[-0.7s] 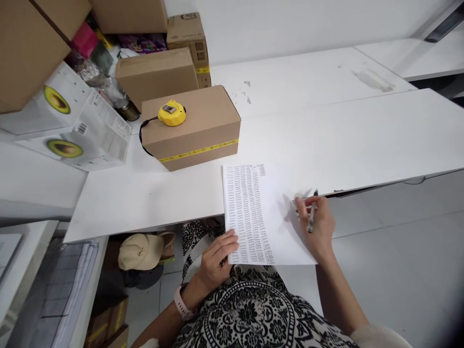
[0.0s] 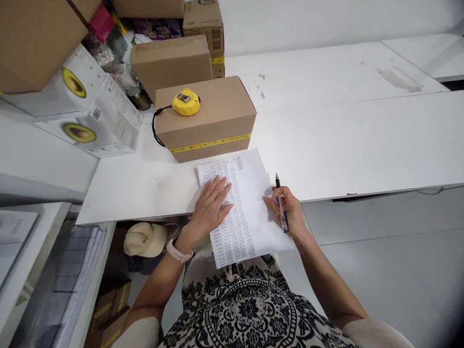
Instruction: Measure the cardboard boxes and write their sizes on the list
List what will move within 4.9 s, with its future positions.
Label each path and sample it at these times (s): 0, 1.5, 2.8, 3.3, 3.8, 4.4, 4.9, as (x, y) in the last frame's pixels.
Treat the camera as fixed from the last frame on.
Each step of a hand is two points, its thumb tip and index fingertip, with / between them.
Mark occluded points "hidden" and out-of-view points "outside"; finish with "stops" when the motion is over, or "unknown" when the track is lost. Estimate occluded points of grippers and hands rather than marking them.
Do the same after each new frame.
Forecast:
black and clear pen: (281, 204) (254, 154) stops
left hand: (231, 204)/(234, 187) (240, 194)/(240, 175) unknown
right hand: (265, 199)/(273, 200) (242, 165)/(248, 167) stops

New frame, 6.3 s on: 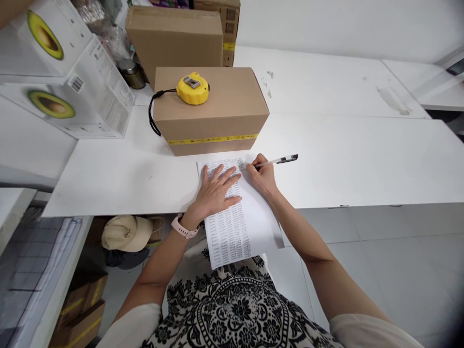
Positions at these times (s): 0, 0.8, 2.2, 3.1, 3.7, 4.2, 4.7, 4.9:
yellow tape measure: (193, 89) (193, 89) (193, 89) (193, 89) (193, 89) (191, 86) (201, 99) (215, 142)
black and clear pen: (275, 161) (275, 160) (282, 173) (335, 185) (308, 164) (317, 167) stops
printed paper list: (240, 211) (240, 211) (240, 211) (282, 213) (295, 167) (293, 155) stops
left hand: (239, 197)/(241, 176) (239, 197)/(241, 177) (238, 196)/(239, 176) (281, 199)/(282, 180) (298, 139)/(311, 123) (199, 95)/(189, 72) (214, 112)/(201, 76) (225, 161)/(217, 117)
right hand: (248, 166)/(254, 169) (249, 166)/(255, 169) (263, 155)/(260, 157) (320, 162)/(310, 163) (301, 153)/(292, 152) (278, 134)/(272, 124) (262, 114)/(253, 106) (248, 127)/(230, 127)

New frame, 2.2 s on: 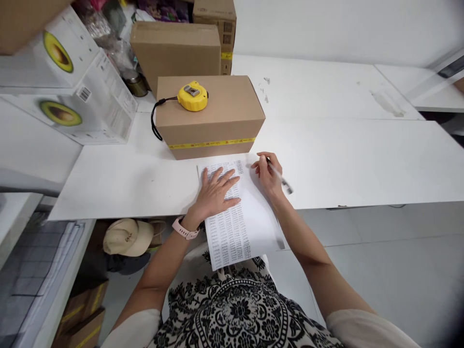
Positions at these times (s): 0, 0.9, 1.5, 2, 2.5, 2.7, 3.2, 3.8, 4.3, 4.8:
yellow tape measure: (193, 97) (193, 97) (193, 97) (191, 96) (201, 107) (214, 146) (217, 195) (214, 190) (128, 93) (127, 95)
black and clear pen: (278, 175) (330, 186) (305, 166) (312, 168) (312, 168) (312, 168) (312, 168) (312, 168) (312, 168) hidden
printed paper list: (241, 212) (281, 214) (293, 169) (290, 158) stops
left hand: (238, 199)/(238, 179) (279, 201)/(281, 182) (294, 143)/(305, 127) (199, 104)/(189, 83) (213, 119)/(201, 87) (223, 164)/(215, 124) (219, 210)/(223, 171) (213, 191)/(219, 179) (118, 79)/(127, 83) (120, 82)/(127, 86)
right hand: (261, 159)/(258, 160) (316, 164)/(307, 165) (298, 156)/(290, 155) (274, 138)/(268, 129) (257, 120)/(250, 113) (244, 133)/(228, 133) (237, 188)/(236, 181) (234, 186)/(234, 190) (273, 83)/(277, 93) (254, 99)/(257, 104)

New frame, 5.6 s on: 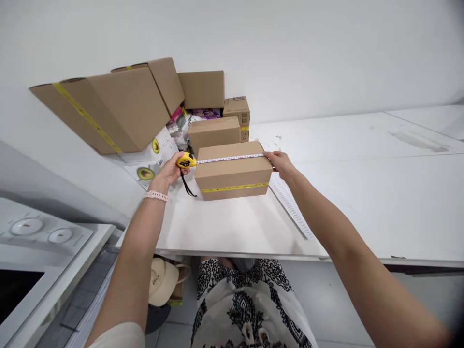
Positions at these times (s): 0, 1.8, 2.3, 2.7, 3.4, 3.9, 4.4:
yellow tape measure: (186, 160) (252, 198) (255, 199) (250, 202) (227, 222) (195, 211) (195, 207)
left hand: (186, 153)/(188, 157) (254, 184)/(258, 182) (258, 188)/(257, 182) (253, 189)/(247, 180) (231, 232)/(235, 209) (198, 222)/(205, 201) (200, 212)/(196, 185)
right hand: (263, 154)/(270, 158) (231, 142)/(236, 140) (234, 144)/(238, 142) (234, 142)/(236, 141) (264, 142)/(261, 143) (281, 191)/(279, 190) (265, 191)/(262, 182)

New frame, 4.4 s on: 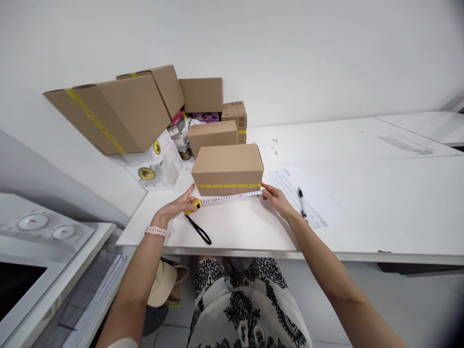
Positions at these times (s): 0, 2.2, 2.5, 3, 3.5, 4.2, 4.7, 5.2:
yellow tape measure: (194, 205) (254, 201) (259, 215) (269, 225) (268, 226) (267, 225) (258, 231) (242, 278)
left hand: (199, 209)/(194, 184) (257, 188)/(257, 186) (264, 203)/(254, 191) (278, 211)/(257, 196) (277, 212)/(258, 195) (275, 213)/(263, 198) (269, 238)/(260, 209) (251, 306)/(245, 252)
right hand: (261, 189)/(258, 182) (232, 147)/(237, 143) (233, 154)/(235, 150) (234, 160)/(234, 156) (235, 160)/(235, 156) (233, 159)/(237, 153) unknown

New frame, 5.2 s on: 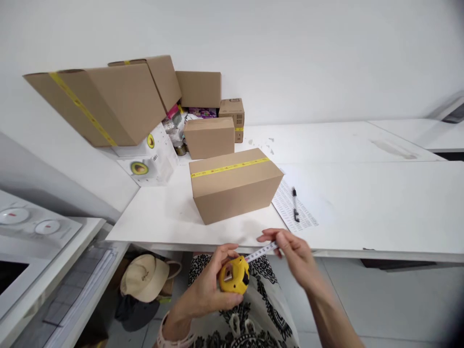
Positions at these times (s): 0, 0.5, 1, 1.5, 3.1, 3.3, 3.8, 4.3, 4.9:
small cardboard box with yellow tape stripe: (235, 185) (235, 185) (235, 185) (235, 185) hidden (235, 148) (230, 152) (225, 157) (225, 157)
yellow tape measure: (234, 276) (232, 239) (217, 203) (209, 195) stops
black and clear pen: (295, 204) (295, 204) (296, 202) (308, 201) hidden (266, 123) (259, 141) (269, 141) (281, 197)
printed paper list: (299, 200) (299, 200) (299, 200) (299, 200) (283, 230) (283, 229) (282, 229) (277, 226) (264, 227)
left hand: (243, 302)/(238, 249) (239, 254)/(233, 223) (219, 210)/(219, 193) (235, 207)/(235, 196) (244, 243)/(256, 250) (246, 244)/(257, 249) (244, 243)/(256, 250) (241, 249)/(254, 252) (237, 269)/(257, 254)
right hand: (275, 232)/(261, 233) (283, 230)/(275, 223) (293, 201)/(299, 200) (308, 202)/(300, 197) unknown

